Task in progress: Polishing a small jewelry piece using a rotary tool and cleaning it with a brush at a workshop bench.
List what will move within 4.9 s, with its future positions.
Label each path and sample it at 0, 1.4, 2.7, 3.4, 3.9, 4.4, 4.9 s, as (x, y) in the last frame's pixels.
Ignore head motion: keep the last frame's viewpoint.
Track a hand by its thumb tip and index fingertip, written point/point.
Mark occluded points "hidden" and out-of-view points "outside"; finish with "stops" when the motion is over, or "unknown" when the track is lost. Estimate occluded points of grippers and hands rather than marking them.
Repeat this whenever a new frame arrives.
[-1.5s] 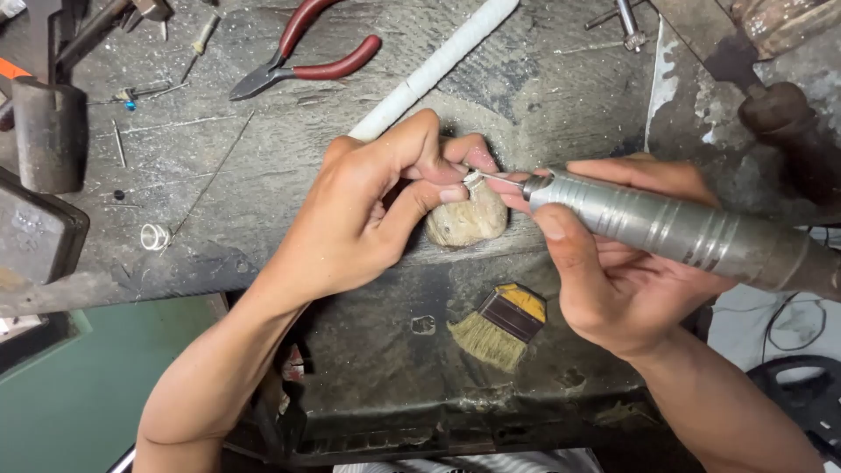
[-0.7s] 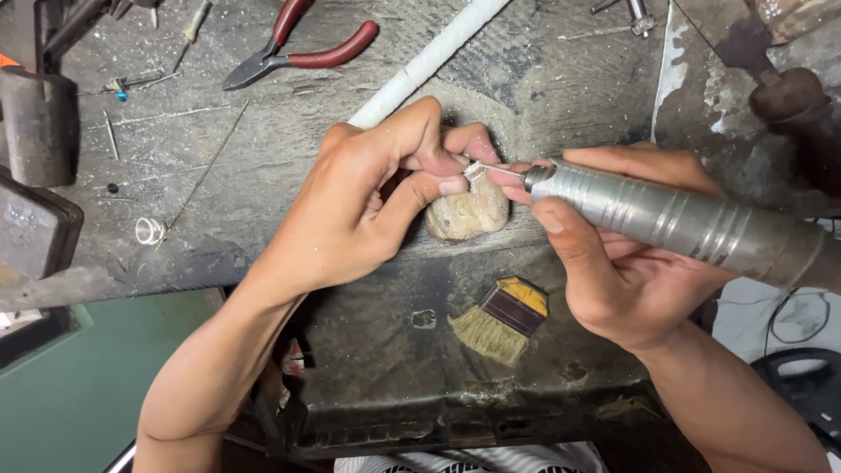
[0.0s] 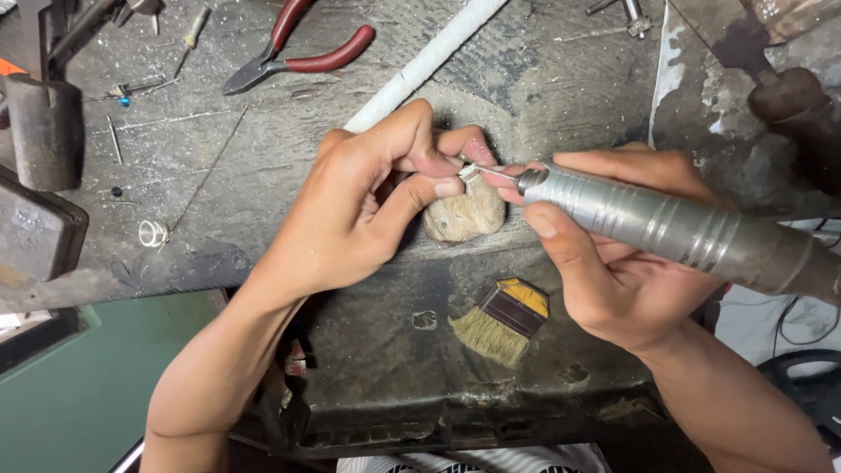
silver rotary tool handpiece: (664, 223) (665, 58) (708, 149) (662, 222) (659, 210) (659, 217) (659, 218)
left hand: (461, 169)/(420, 188) (449, 172)/(434, 179) (449, 172)/(434, 178) (455, 169)/(412, 182) (449, 170)/(426, 188) stops
right hand: (542, 203)/(579, 160) (565, 48)/(597, 15) (623, 149)/(681, 102) (574, 193)/(622, 169) (556, 188)/(599, 163) (539, 187)/(586, 157) (540, 185)/(576, 164)

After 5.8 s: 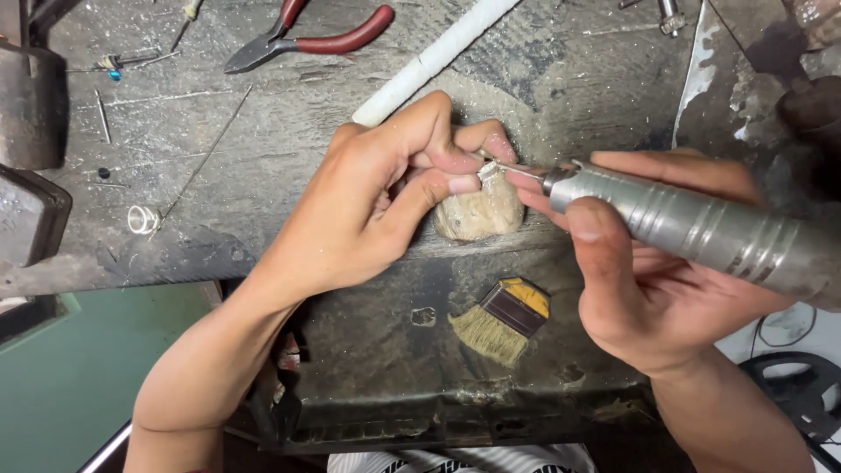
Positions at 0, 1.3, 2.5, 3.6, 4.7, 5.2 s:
silver rotary tool handpiece: (690, 226) (679, 227) (698, 53) (690, 55) (689, 235) (678, 246)
left hand: (476, 169)/(439, 191) (475, 168)/(421, 181) (465, 164)/(474, 158) (467, 169)/(494, 144) (475, 166)/(434, 181) (465, 168)/(433, 194)
right hand: (580, 193)/(610, 170) (539, 196)/(583, 158) (585, 36)/outside (575, 34)/outside (584, 218)/(644, 172) (552, 205)/(594, 163)

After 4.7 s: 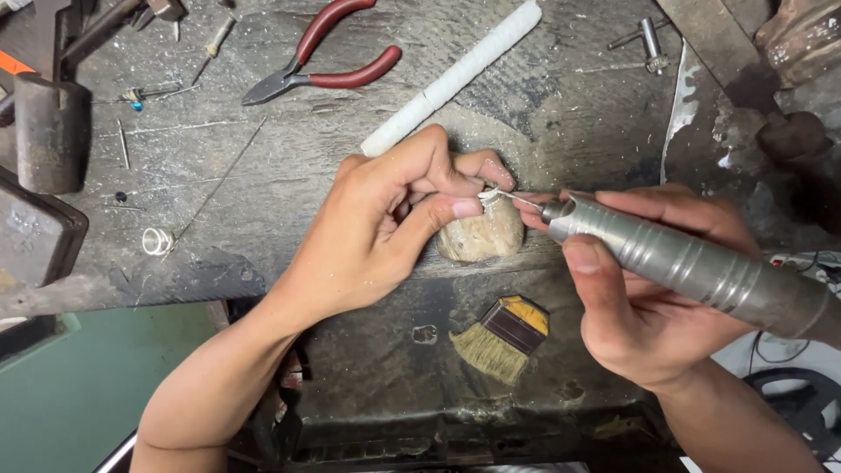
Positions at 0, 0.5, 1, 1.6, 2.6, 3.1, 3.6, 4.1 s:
silver rotary tool handpiece: (677, 260) (667, 271) (666, 255) (685, 254) (665, 277) (671, 262) (672, 266) (672, 250)
left hand: (477, 195)/(439, 209) (468, 197)/(437, 221) (455, 196)/(421, 213) (470, 203)/(441, 217) (468, 202)/(423, 211) (464, 198)/(431, 220) (464, 200)/(437, 218) (465, 199)/(429, 219)
right hand: (579, 243)/(634, 200) (549, 231)/(587, 192) (546, 228)/(585, 189) (557, 230)/(593, 195) (530, 229)/(575, 189) (546, 227)/(584, 193) (556, 231)/(590, 195) (554, 223)/(592, 185)

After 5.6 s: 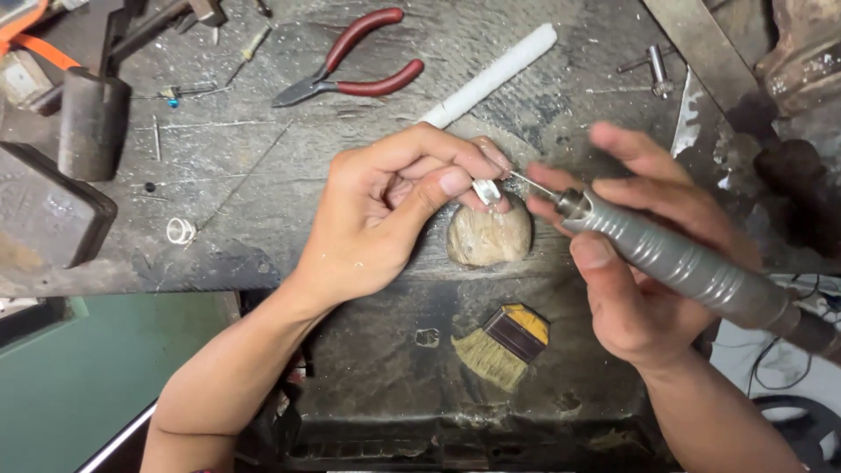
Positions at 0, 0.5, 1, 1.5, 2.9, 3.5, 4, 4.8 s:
silver ring: (486, 191) (505, 208) (503, 204) (499, 191) (471, 241) (439, 390) (426, 382) hidden
silver rotary tool handpiece: (677, 260) (634, 291) (633, 290) (638, 287) (693, 249) (666, 195) stops
yellow-handled brush: (503, 346) (503, 346) (503, 346) (503, 346) (503, 346) (503, 346) (505, 353) (478, 335)
left hand: (466, 176)/(491, 174) (504, 236)/(513, 184) (503, 237)/(507, 181) (494, 217)/(509, 168) (475, 272)/(480, 210) (455, 402)/(442, 373) (450, 381)/(445, 374) (424, 341)/(411, 309)
right hand: (585, 239)/(600, 187) (505, 245)/(567, 216) (519, 238)/(572, 221) (520, 233)/(574, 216) (620, 249)/(627, 207) (631, 336)/(627, 245) (509, 389)/(536, 334) (519, 339)/(520, 338)

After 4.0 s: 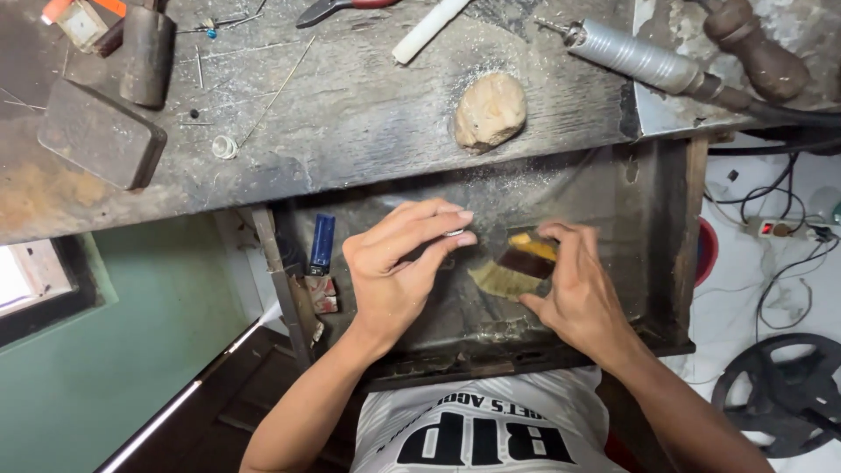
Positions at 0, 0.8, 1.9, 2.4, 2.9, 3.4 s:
yellow-handled brush: (518, 265) (493, 223) (491, 268) (511, 241) (507, 236) (515, 272)
left hand: (475, 232)/(470, 220) (447, 225)/(434, 186) (458, 239)/(465, 231) (478, 247)/(464, 241) (473, 238)/(457, 209) (450, 260)/(480, 223)
right hand: (525, 297)/(544, 234) (529, 217)/(530, 205) (503, 269)/(518, 233) (528, 241)/(528, 222) (533, 239)/(533, 221) (520, 289)/(535, 249)

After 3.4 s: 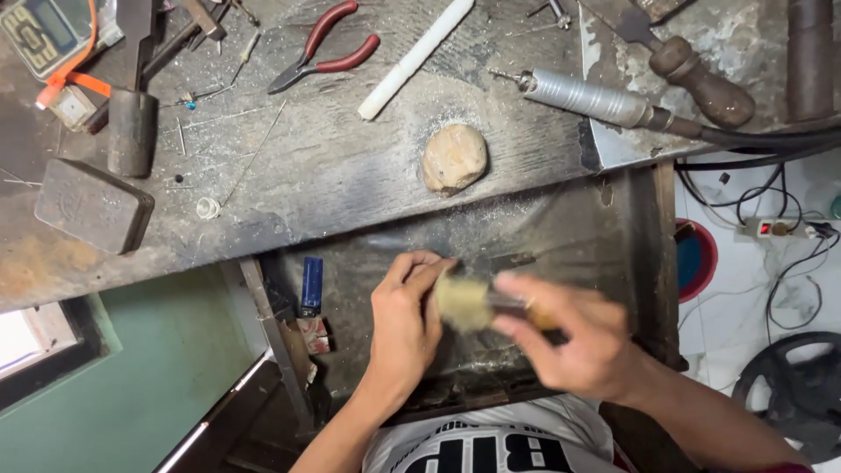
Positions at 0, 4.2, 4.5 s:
yellow-handled brush: (493, 305) outside outside
right hand: (499, 322)/(508, 284) (682, 44)/outside outside

